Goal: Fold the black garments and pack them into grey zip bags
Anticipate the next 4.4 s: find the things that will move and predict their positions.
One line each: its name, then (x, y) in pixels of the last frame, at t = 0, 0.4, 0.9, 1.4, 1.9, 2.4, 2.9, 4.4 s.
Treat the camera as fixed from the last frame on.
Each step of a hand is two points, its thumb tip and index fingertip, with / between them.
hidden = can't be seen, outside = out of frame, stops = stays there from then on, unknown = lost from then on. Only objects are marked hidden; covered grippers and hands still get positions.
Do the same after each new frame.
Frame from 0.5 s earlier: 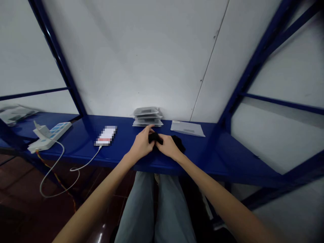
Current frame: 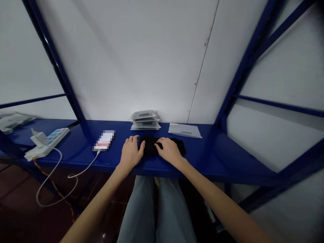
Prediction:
black garment: (158, 146) (152, 146) (158, 144) (164, 149) (183, 149) (191, 141) (158, 152) (157, 140)
grey zip bag: (185, 130) (185, 130) (185, 130) (185, 130) (186, 130) (166, 137) (166, 138) (160, 132)
left hand: (144, 141)/(141, 137) (134, 144)/(134, 135) (168, 152)/(167, 146) (162, 150)/(166, 147) (176, 134)/(178, 128) (158, 143)/(158, 145) (152, 145)/(154, 147) (151, 139)/(155, 136)
right hand: (156, 144)/(156, 144) (167, 140)/(163, 138) (168, 149)/(164, 146) (168, 155)/(160, 140) (196, 155)/(181, 143) (196, 147)/(190, 139) (168, 150)/(156, 147) (164, 142)/(159, 134)

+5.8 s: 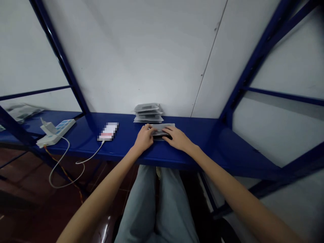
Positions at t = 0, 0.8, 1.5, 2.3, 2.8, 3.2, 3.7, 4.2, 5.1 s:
grey zip bag: (161, 130) (157, 132) (158, 132) (152, 133) (184, 125) (188, 119) stops
grey zip bag: (147, 107) (147, 107) (147, 107) (147, 107) (147, 107) (147, 107) (146, 107) (148, 115) (150, 128)
left hand: (150, 135)/(157, 130) (146, 138)/(149, 138) (144, 137)/(146, 139) (135, 137)/(138, 138) (142, 135)/(146, 135) (143, 137)/(147, 138) (143, 136)/(148, 137) (141, 131)/(145, 127) (130, 133)/(133, 135)
right hand: (164, 136)/(161, 130) (167, 139)/(163, 131) (148, 140)/(146, 140) (176, 139)/(171, 135) (198, 131)/(192, 128) (165, 115)/(163, 107) (158, 112)/(156, 107) (159, 125)/(156, 125) (169, 132)/(166, 132)

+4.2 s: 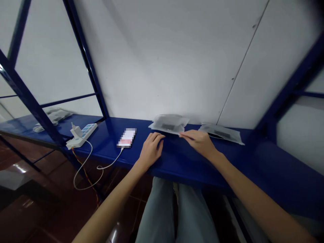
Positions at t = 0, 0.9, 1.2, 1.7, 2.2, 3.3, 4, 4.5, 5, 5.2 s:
grey zip bag: (170, 124) (171, 138) (171, 139) (173, 137) (177, 140) (202, 150) (235, 136) (233, 136) stops
black garment: hidden hidden hidden (170, 143) (180, 156) (163, 159) (178, 158) (180, 153) (182, 147) (180, 147)
left hand: (162, 141)/(167, 137) (149, 141)/(153, 144) (160, 148)/(161, 143) (166, 142)/(168, 143) (161, 143)/(163, 143) (164, 174)/(167, 159) (164, 144)/(163, 143) (163, 155)/(166, 144) (160, 145)/(163, 132) (156, 143)/(160, 141)
right hand: (183, 136)/(178, 135) (194, 144)/(190, 144) (193, 144)/(189, 144) (173, 147)/(169, 137) (194, 155)/(184, 154) (212, 163)/(208, 165) (213, 139)/(211, 134) (198, 154)/(193, 148) (205, 150)/(204, 147) (204, 155)/(202, 150)

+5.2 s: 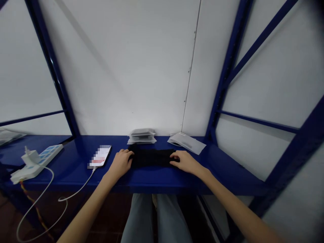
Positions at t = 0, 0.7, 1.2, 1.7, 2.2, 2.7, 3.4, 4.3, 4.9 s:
black garment: (152, 157) (154, 163) (151, 162) (153, 165) (150, 164) (151, 162) (152, 167) (146, 161) (152, 158)
left hand: (131, 157)/(135, 155) (134, 157)/(138, 155) (137, 145)/(139, 145) (139, 148)/(138, 141) (132, 158)/(133, 153) (137, 148)/(138, 145) (134, 171)/(139, 164) (128, 164)/(122, 157) (148, 161)/(151, 147)
right hand: (171, 162)/(170, 158) (174, 153)/(170, 150) (165, 144)/(163, 145) (164, 147)/(163, 146) (167, 153)/(167, 150) (165, 145)/(167, 144) (173, 164)/(170, 160) (161, 153)/(160, 151) (154, 149)/(149, 149)

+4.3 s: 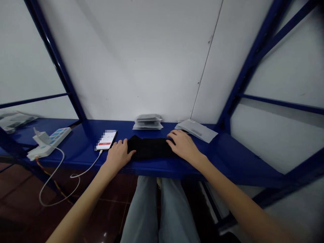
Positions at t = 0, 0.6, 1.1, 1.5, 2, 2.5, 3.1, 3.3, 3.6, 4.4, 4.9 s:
grey zip bag: (199, 131) (199, 131) (199, 131) (199, 131) (199, 131) (199, 131) (195, 136) (168, 137) (159, 140) (160, 136) (161, 135)
black garment: (151, 148) (157, 145) (156, 147) (156, 146) (161, 146) (184, 149) (186, 151) (185, 151) (200, 138) (156, 154) (156, 145)
left hand: (133, 150)/(127, 143) (153, 148)/(157, 134) (146, 151)/(140, 142) (144, 139)/(150, 131) (155, 155)/(164, 150) (179, 134)/(184, 127) (184, 137)/(180, 138) (165, 143)/(163, 147) (152, 147)/(153, 149) (154, 139)/(152, 145) (147, 144)/(150, 144)
right hand: (168, 140)/(166, 138) (160, 136)/(155, 136) (170, 142)/(167, 143) (176, 147)/(174, 145) (176, 156)/(169, 140) (194, 153)/(181, 143) (195, 154)/(183, 145) (194, 154)/(183, 145) (199, 144)/(198, 145) (169, 156)/(154, 148) (166, 146)/(161, 137)

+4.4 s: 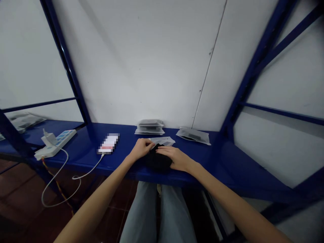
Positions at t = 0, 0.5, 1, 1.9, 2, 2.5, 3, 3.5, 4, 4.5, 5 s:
grey zip bag: (162, 141) (163, 140) (160, 138) (154, 140) (151, 140) (154, 141) (153, 143) (153, 143) (153, 144) (147, 143) (156, 144)
black garment: (157, 159) (157, 150) (157, 146) (153, 148) (150, 147) (147, 149) hidden hidden hidden hidden hidden
left hand: (155, 143)/(153, 149) (149, 149)/(151, 149) (150, 145)/(154, 143) (150, 146)/(156, 144) (147, 144)/(153, 142) (143, 147)/(148, 144) (139, 155)/(148, 146) (139, 153)/(143, 153) (137, 152)/(140, 154) (128, 147)/(131, 150) (139, 147)/(142, 147)
right hand: (170, 162)/(155, 153) (167, 152)/(162, 142) (165, 149)/(161, 141) (154, 146)/(153, 144) (152, 147)/(150, 144) (148, 149)/(145, 147) (149, 155)/(146, 151) (151, 155)/(147, 153) (142, 154)/(140, 154) (165, 149)/(165, 151) (172, 148)/(163, 143)

